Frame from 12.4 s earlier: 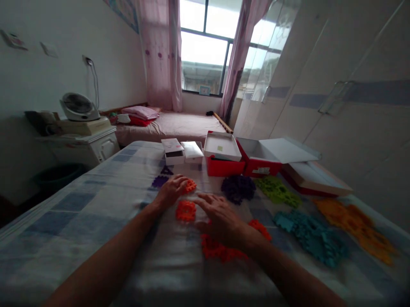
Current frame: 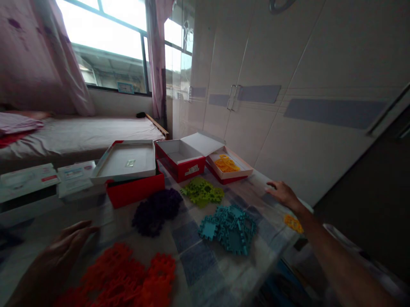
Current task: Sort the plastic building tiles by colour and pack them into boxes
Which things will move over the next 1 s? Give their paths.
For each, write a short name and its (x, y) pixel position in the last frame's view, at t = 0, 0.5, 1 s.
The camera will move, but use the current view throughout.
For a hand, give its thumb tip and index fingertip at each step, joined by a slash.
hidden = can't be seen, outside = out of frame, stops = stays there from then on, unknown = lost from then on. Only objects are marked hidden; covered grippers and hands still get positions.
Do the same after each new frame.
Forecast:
yellow tile: (293, 223) (291, 216) (241, 160)
right hand: (264, 187)/(264, 184) (287, 217)/(285, 212) (244, 159)/(245, 155)

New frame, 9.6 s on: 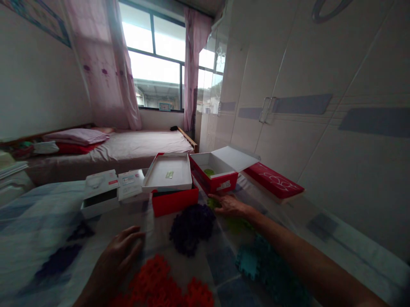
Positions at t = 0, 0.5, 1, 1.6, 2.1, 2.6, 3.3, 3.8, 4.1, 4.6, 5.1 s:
bunch of green tiles: (213, 204) (223, 201) (225, 155) (208, 171) (208, 171) (208, 171) (208, 171) (208, 171) (208, 171) hidden hidden
bunch of green tiles: hidden hidden (233, 214) (233, 214) (233, 214) (233, 214) (231, 210) (250, 192) (242, 164) (207, 171) (207, 171)
bunch of green tiles: hidden hidden hidden hidden hidden hidden hidden (260, 220) (260, 220) (260, 220) (243, 214)
right hand: (215, 210)/(208, 196) (223, 206)/(222, 195) (223, 154)/(227, 149) (231, 231)/(227, 202) (231, 231)/(225, 203) (237, 209)/(230, 201) (236, 217)/(227, 204) (252, 197)/(250, 190) (239, 164)/(240, 161) (245, 211)/(248, 193) (244, 226)/(242, 206)

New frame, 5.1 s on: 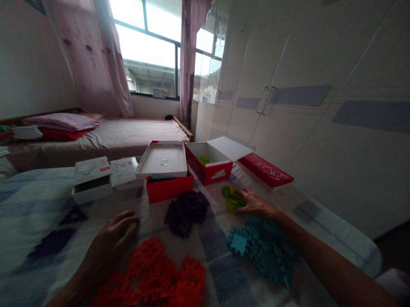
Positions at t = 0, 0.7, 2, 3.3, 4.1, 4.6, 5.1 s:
bunch of green tiles: (236, 200) (240, 198) (221, 153) (204, 159) (204, 159) (204, 159) hidden
bunch of green tiles: (228, 192) (228, 192) (228, 192) (224, 186) (237, 182) (225, 146) (206, 160)
right hand: (236, 212)/(235, 193) (247, 198)/(240, 196) (226, 141)/(228, 139) (224, 194)/(224, 186) (233, 184)/(232, 180) (230, 140)/(227, 142) (215, 177)/(213, 164)

